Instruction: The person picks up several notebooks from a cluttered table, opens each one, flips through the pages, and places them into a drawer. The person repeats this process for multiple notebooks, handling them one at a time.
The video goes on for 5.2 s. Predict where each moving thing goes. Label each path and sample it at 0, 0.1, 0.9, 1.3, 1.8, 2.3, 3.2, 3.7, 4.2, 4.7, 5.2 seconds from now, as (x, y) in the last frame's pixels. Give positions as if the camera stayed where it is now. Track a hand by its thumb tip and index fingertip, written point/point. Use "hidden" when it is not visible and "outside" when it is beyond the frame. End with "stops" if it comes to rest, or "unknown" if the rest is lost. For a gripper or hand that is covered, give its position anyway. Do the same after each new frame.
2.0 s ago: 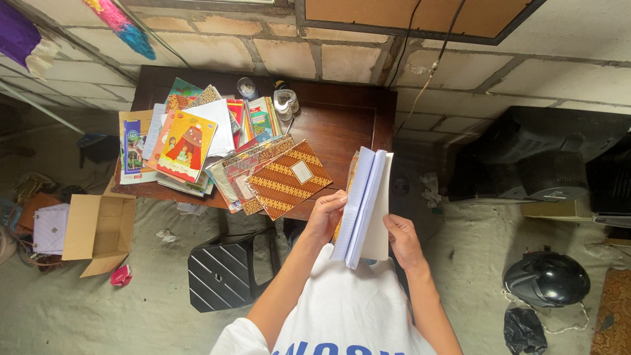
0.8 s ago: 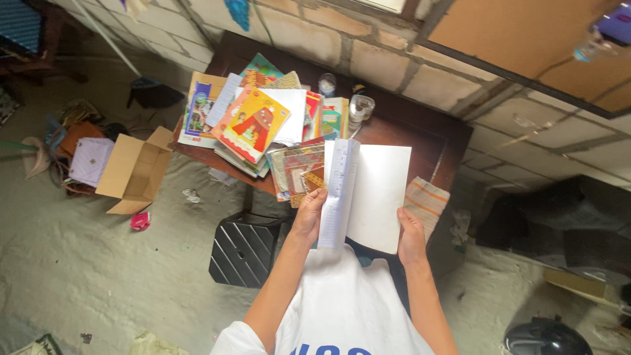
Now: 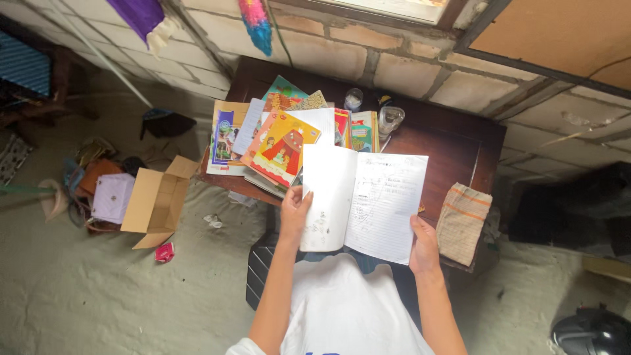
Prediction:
orange batik notebook with yellow label: (357, 202) (359, 205) (377, 204) (365, 196) (358, 196) (362, 198) (367, 202) stops
left hand: (310, 193)/(309, 189) (308, 193)/(302, 181) (323, 192)/(323, 170) (311, 187)/(310, 174) (277, 187)/(303, 175) (285, 186)/(310, 177) (294, 184)/(316, 179) (299, 182)/(320, 178) (301, 180)/(323, 178) (299, 181)/(320, 178) (303, 180)/(327, 178)
right hand: (413, 216)/(401, 211) (417, 219)/(404, 210) (425, 216)/(409, 205) (413, 197)/(395, 187) (402, 202)/(384, 193) (408, 205)/(389, 197) (413, 207)/(394, 198) (412, 209)/(394, 199) (413, 213)/(394, 202) (409, 211)/(390, 200) (412, 214)/(394, 204)

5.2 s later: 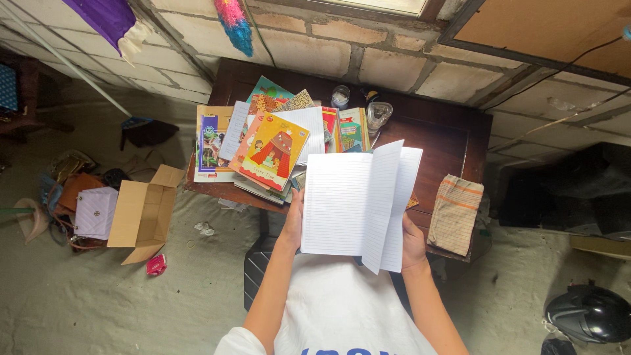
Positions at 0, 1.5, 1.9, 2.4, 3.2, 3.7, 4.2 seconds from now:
orange batik notebook with yellow label: (361, 206) (442, 212) (439, 209) (442, 206) (403, 206) (332, 247) (309, 297)
left hand: (293, 188)/(317, 183) (399, 199)/(412, 199) (399, 201)/(411, 194) (392, 201)/(405, 198) (360, 208)/(372, 203) (298, 277)/(308, 265) (278, 341)/(289, 340)
right hand: (404, 213)/(386, 205) (490, 236)/(486, 247) (484, 229)/(471, 227) (521, 224)/(492, 209) (474, 204)/(441, 197) (372, 219)/(360, 218) (326, 267)/(322, 276)

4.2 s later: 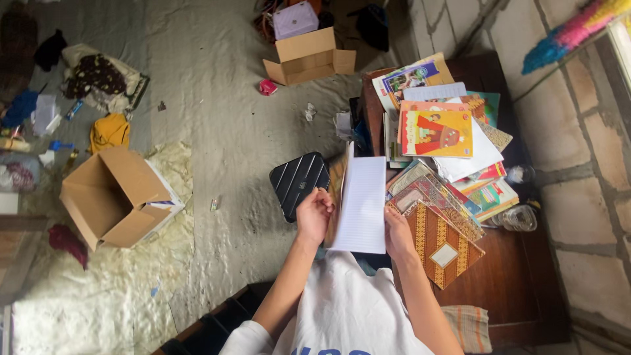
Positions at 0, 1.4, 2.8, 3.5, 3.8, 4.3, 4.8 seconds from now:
orange batik notebook with yellow label: (357, 202) (360, 201) (371, 198) (376, 199) (376, 200) (391, 200) (395, 201)
left hand: (314, 190)/(320, 198) (338, 197)/(328, 185) (321, 186)/(327, 176) (324, 184)/(324, 173) (314, 174)/(333, 175) (345, 182)/(353, 173) (368, 175)/(381, 178)
right hand: (386, 208)/(374, 208) (398, 203)/(385, 201) (430, 203)/(417, 197) (425, 207)/(413, 199) (428, 207)/(418, 195) (440, 215)/(429, 204) (429, 227)/(425, 216)

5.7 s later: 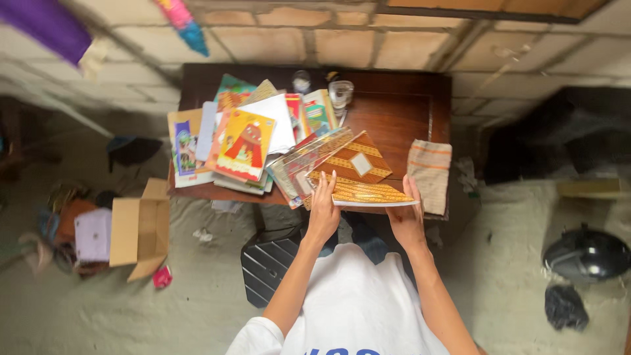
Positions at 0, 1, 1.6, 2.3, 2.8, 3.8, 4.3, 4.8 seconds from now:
orange batik notebook with yellow label: (367, 194) (416, 182) (443, 196) (510, 334) outside outside outside outside
left hand: (333, 201)/(333, 171) (378, 192)/(384, 158) (407, 185)/(422, 159) (484, 287)/(521, 305) outside outside outside outside
right hand: (387, 204)/(406, 178) (425, 196)/(453, 175) (445, 215)/(474, 206) (483, 354)/(485, 351) outside outside outside outside

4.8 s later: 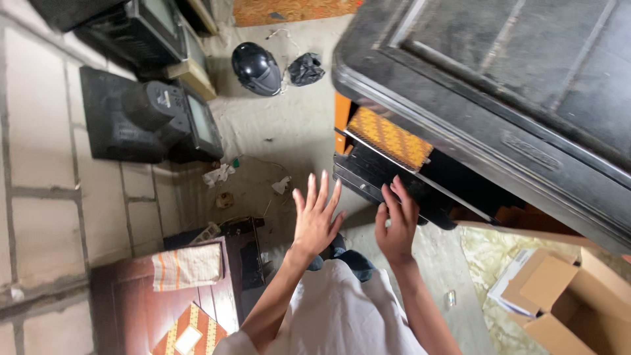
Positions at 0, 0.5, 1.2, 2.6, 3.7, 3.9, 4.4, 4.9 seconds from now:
brown striped batik notebook with white label: (190, 333) (190, 333) (190, 333) outside outside outside (187, 353) outside
left hand: (345, 215)/(337, 180) (267, 293)/(220, 284) outside outside outside outside outside outside
right hand: (382, 205)/(383, 186) (287, 264)/(281, 233) outside outside outside outside outside outside

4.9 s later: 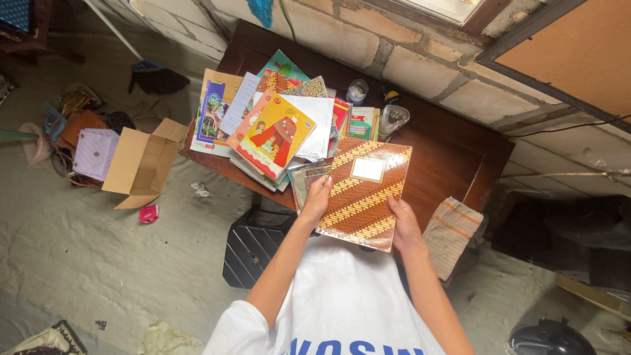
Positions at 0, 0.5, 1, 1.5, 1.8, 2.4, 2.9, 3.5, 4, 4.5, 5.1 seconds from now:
brown striped batik notebook with white label: (363, 193) (351, 182) (372, 181) (347, 164) (340, 181) (355, 178) (350, 173) (337, 167) (344, 168) (362, 179) (381, 194)
left hand: (331, 178)/(341, 179) (316, 177)/(323, 178) (323, 180)/(321, 172) (321, 181)/(320, 174) (321, 180)/(322, 174) (330, 181)/(323, 167) (357, 178)/(355, 164) (345, 175)/(343, 162) (358, 176)/(359, 165) (345, 172)/(348, 172) (356, 188)/(354, 182)
right hand: (390, 197)/(377, 195) (374, 205)/(365, 203) (394, 182)/(385, 182) (349, 183)/(356, 187) (355, 172)/(350, 178) (387, 171)/(382, 172) (388, 172)/(375, 171) (383, 166)/(369, 159) (380, 168)/(371, 170) (383, 187)/(385, 173) (400, 207)/(407, 204)

